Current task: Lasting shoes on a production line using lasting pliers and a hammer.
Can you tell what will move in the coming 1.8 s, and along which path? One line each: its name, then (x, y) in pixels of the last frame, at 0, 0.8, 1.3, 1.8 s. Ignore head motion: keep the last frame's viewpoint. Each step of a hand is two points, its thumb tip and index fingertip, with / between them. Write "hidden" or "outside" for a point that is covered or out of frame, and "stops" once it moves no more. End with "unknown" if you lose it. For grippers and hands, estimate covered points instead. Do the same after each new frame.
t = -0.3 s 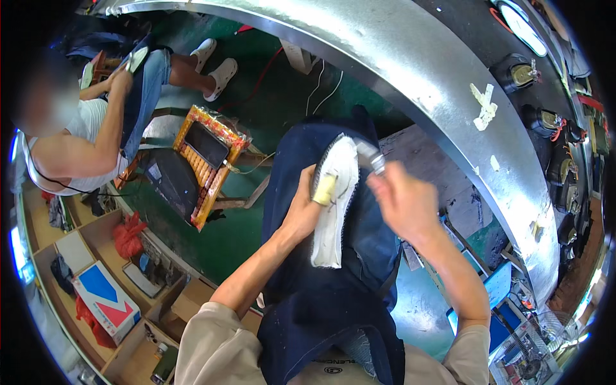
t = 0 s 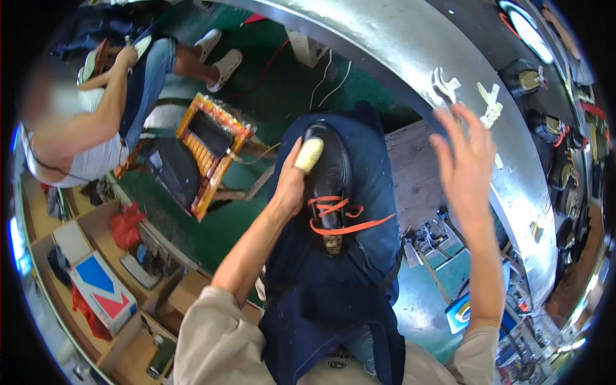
left hand: (304, 144)/(320, 139) (336, 147)/(317, 128) (335, 180)/(351, 165) (297, 125)/(303, 138)
right hand: (429, 140)/(438, 126) (338, 219)/(350, 219) (341, 222)/(351, 229) (366, 194)/(359, 186)

